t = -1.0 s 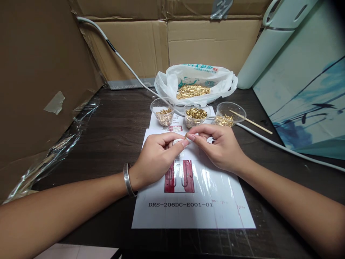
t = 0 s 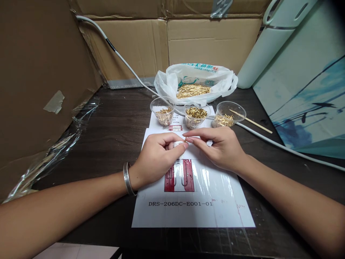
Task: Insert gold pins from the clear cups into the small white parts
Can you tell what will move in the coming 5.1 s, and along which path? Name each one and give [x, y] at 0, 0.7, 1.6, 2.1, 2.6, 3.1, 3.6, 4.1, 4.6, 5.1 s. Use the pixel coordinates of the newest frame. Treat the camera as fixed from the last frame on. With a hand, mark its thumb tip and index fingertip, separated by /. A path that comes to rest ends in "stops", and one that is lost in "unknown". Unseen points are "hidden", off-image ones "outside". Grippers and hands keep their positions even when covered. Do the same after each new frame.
left hand: [188, 145]/[188, 149] [187, 147]/[188, 151] [188, 147]/[190, 150] [188, 145]/[190, 147] [188, 146]/[190, 148] [188, 145]/[192, 145] [189, 144]/[194, 142] [188, 144]/[191, 145] stops

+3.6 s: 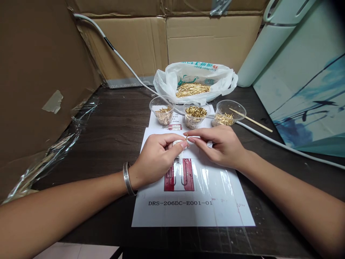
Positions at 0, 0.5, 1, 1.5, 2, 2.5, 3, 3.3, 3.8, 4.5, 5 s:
small white crumpled piece: [177, 142] [177, 143] [178, 144] [177, 144] [177, 142] [179, 142] [177, 139] [179, 140] [181, 135] [189, 136] [189, 148]
white tissue scrap: [209, 144] [211, 143] [211, 142] [208, 142] [211, 135] [214, 137] [216, 135] [233, 133] hidden hidden hidden
gold pin assembly: [187, 138] [186, 139] [187, 140] [185, 140] [187, 138] [188, 141] [188, 137] [194, 130] hidden hidden hidden
left hand: [189, 143]/[193, 141] [187, 144]/[191, 144] [187, 145]/[191, 146] [187, 144]/[191, 144] [188, 145]/[188, 147] [192, 145]/[189, 145] [187, 138]/[187, 144] [178, 129]/[182, 140] [184, 136]/[187, 132] [193, 136]/[184, 146] [183, 150]/[187, 152]
right hand: [193, 142]/[186, 137] [194, 140]/[186, 139] [192, 140]/[188, 142] [190, 140]/[186, 142] [194, 131]/[191, 133] [192, 141]/[191, 143] [194, 136]/[193, 137] [205, 130]/[203, 132] [196, 85]/[196, 86] [173, 100]/[167, 104] [165, 109]/[161, 110]

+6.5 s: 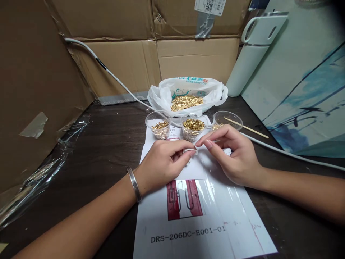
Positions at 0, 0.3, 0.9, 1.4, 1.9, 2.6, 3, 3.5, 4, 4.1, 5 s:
white tissue scrap: [227, 151] [227, 151] [223, 150] [224, 147] [222, 148] [222, 150] [222, 150] [220, 150] [222, 149] [221, 150] [232, 134]
left hand: [194, 153]/[198, 151] [194, 155]/[196, 143] [191, 153]/[193, 147] [196, 154]/[199, 148] [198, 155]/[197, 147] [194, 150]/[198, 150] [193, 153]/[199, 153] [195, 152]/[193, 152] [195, 150]/[198, 148] [194, 149]/[197, 152] [190, 158]/[190, 159]
right hand: [205, 147]/[207, 143] [202, 150]/[197, 147] [198, 151]/[198, 150] [201, 144]/[204, 147] [199, 146]/[202, 149] [201, 149]/[197, 149] [200, 149]/[198, 148] [200, 151]/[198, 150] [200, 148]/[200, 148] [200, 149]/[200, 149] [205, 132]/[203, 131]

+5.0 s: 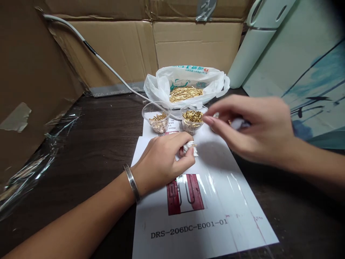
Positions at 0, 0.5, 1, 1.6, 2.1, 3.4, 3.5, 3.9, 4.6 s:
white tissue scrap: [237, 124] hidden hidden [230, 142] [227, 143] [226, 147] [225, 146] [216, 140] [212, 138]
gold pin sleeve: hidden [185, 115] [188, 104] [199, 141] [197, 143] [197, 147] [197, 147] [193, 140] [194, 141]
left hand: [190, 151]/[190, 152] [190, 152]/[190, 152] [190, 151]/[189, 153] [192, 149]/[192, 149] [192, 149]/[193, 148] [194, 154]/[197, 146] [195, 155]/[199, 151] [192, 150]/[195, 146] [191, 149]/[194, 146]
right hand: [208, 123]/[205, 122] [188, 116]/[189, 117] [194, 106]/[192, 109] [204, 142]/[202, 142] [202, 144]/[198, 145] [201, 151]/[201, 149] [201, 151]/[201, 149] [212, 149]/[198, 140] [203, 140]/[200, 144]

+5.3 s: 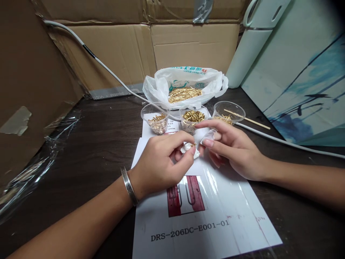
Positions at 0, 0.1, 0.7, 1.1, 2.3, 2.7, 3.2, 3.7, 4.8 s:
small white crumpled piece: [189, 149] [186, 147] [193, 156] [193, 154] [194, 152] [194, 151] [194, 152] [192, 152] [195, 156]
white tissue scrap: [204, 135] [206, 140] [213, 147] [214, 148] [212, 145] [214, 143] [212, 146] [209, 147] [207, 149]
gold pin sleeve: [194, 145] [194, 144] [201, 152] [201, 150] [200, 147] [200, 145] [200, 147] [196, 148] [197, 151]
left hand: [192, 151]/[195, 151] [192, 151]/[195, 149] [197, 159]/[202, 158] [197, 159]/[203, 154] [196, 154]/[201, 150] [195, 153]/[199, 150] [195, 153]/[200, 150] [195, 152]/[196, 153] [193, 153]/[192, 156]
right hand: [206, 142]/[196, 129] [204, 145]/[197, 144] [203, 154]/[211, 167] [204, 149]/[216, 165] [205, 147]/[206, 157] [206, 144]/[206, 153] [204, 148]/[205, 157] [202, 151]/[201, 158] [202, 150]/[204, 160]

